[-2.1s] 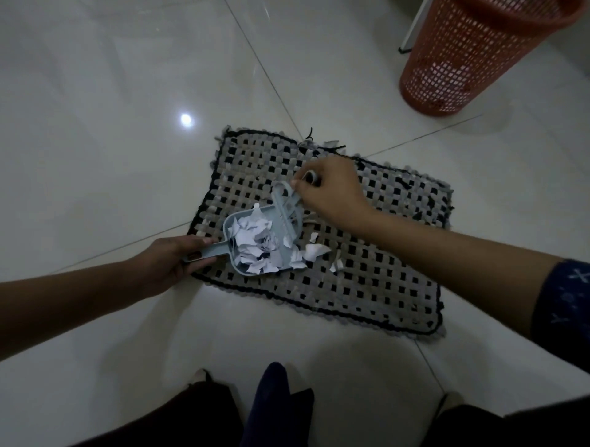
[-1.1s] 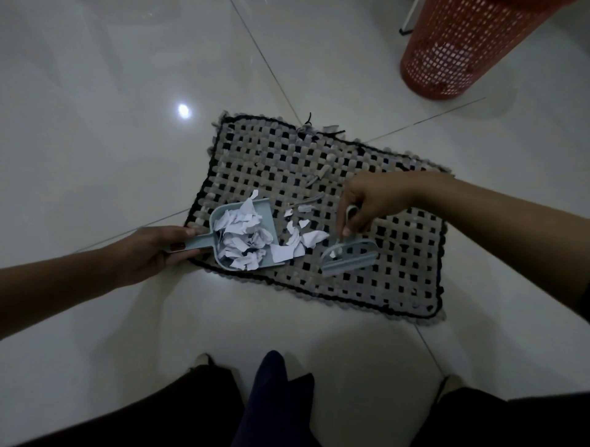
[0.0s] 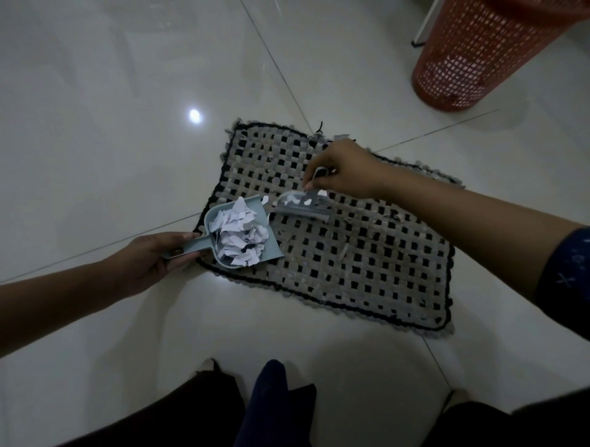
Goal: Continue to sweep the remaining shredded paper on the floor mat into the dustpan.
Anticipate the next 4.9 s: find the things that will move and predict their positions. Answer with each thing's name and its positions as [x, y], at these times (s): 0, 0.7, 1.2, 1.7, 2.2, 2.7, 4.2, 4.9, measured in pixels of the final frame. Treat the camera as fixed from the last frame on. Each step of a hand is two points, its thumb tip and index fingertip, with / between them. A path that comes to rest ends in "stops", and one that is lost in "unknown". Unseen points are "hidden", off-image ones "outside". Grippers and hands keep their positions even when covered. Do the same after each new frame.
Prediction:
light blue dustpan: [238, 234] [232, 227] [233, 225] [216, 237] [216, 236] [218, 235] [214, 239] [170, 257]
small light blue hand brush: [305, 204] [305, 197] [269, 179] [252, 174] [271, 189] [242, 208] [249, 190] [222, 178]
white shredded paper pile: [240, 233] [232, 226] [238, 223] [220, 233] [221, 234] [219, 234] [215, 236] [172, 253]
left hand: [189, 240]/[202, 239] [183, 236]/[195, 234] [185, 235]/[198, 234] [166, 247]/[180, 246] [167, 249]/[181, 250] [168, 249]/[182, 249] [163, 247]/[175, 248] [113, 285]/[131, 279]
right hand: [306, 187]/[305, 187] [302, 163]/[313, 180] [275, 144]/[277, 151] [263, 171]/[259, 174] [269, 165]/[274, 178] [246, 181]/[249, 192] [258, 161]/[256, 174] [231, 146]/[229, 152]

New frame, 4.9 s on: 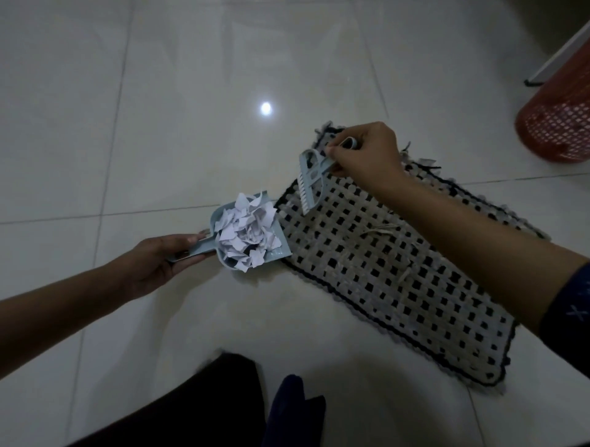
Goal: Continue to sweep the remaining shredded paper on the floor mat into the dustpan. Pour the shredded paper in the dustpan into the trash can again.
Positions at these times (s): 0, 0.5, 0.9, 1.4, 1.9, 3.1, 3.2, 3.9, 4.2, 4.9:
light blue dustpan: [244, 234] [202, 283] [212, 266] [207, 259] [245, 211] outside outside outside outside outside
small light blue hand brush: [314, 175] [272, 224] [251, 230] [246, 203] [295, 181] outside outside outside outside outside
white shredded paper pile: [247, 230] [204, 280] [214, 262] [210, 256] [248, 208] outside outside outside hidden hidden
left hand: [194, 244]/[210, 243] [149, 297]/[165, 297] [162, 280]/[176, 278] [155, 276]/[170, 276] [193, 219]/[210, 221] outside outside outside outside outside
right hand: [331, 148]/[328, 153] [274, 199]/[272, 205] [248, 206]/[245, 211] [251, 174]/[248, 182] [310, 145]/[308, 149] outside outside outside outside outside

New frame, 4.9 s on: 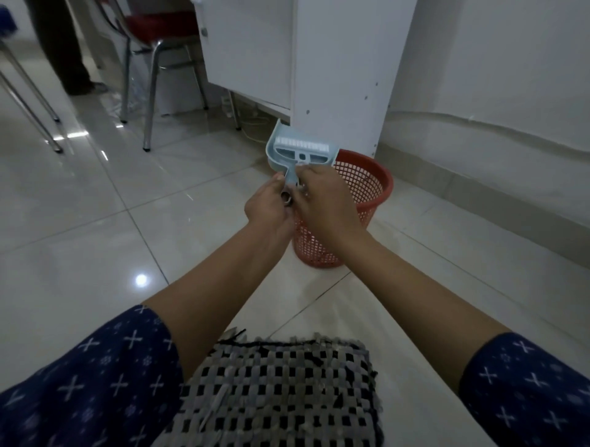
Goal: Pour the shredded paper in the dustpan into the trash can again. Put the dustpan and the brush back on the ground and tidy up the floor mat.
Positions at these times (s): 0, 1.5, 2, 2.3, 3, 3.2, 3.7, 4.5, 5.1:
light blue dustpan: [301, 150] [260, 261] [268, 272] [272, 271] stops
small light blue hand brush: [301, 157] [267, 267] [276, 279] [281, 278] stops
gray and black woven floor mat: [244, 419] [244, 419] [244, 419] [244, 419] outside outside [95, 419] [73, 339] [72, 336]
left hand: [286, 176]/[293, 173] [248, 282]/[246, 285] [260, 291]/[258, 290] [263, 291]/[257, 292] [229, 395]/[192, 358] [230, 399]/[178, 363] [146, 342]/[103, 321] [132, 288]/[118, 260] [127, 271]/[109, 248]
right hand: [293, 180]/[292, 168] [294, 297]/[290, 292] [302, 304]/[299, 301] [305, 300]/[301, 296] [320, 442]/[292, 391] outside/[283, 395] [163, 412]/[170, 361] [83, 362]/[118, 320] [100, 358]/[119, 320]

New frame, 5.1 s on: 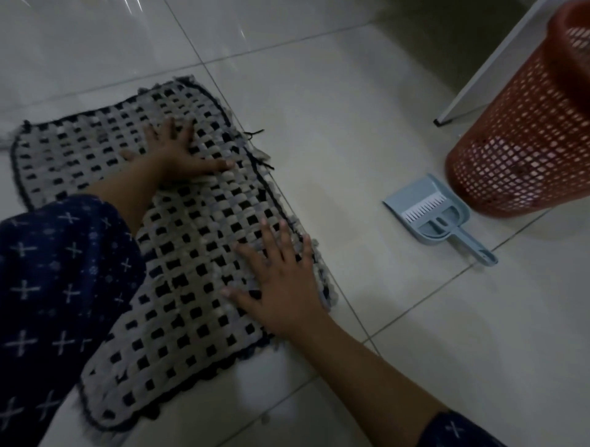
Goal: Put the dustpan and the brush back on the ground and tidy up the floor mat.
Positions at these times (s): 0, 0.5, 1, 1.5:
left hand: [233, 169]/[195, 123] [234, 167]/[196, 120] [247, 142]/[210, 115] [234, 154]/[207, 126]
right hand: [225, 290]/[236, 239] [228, 282]/[242, 243] [225, 287]/[240, 249] [220, 302]/[232, 255]

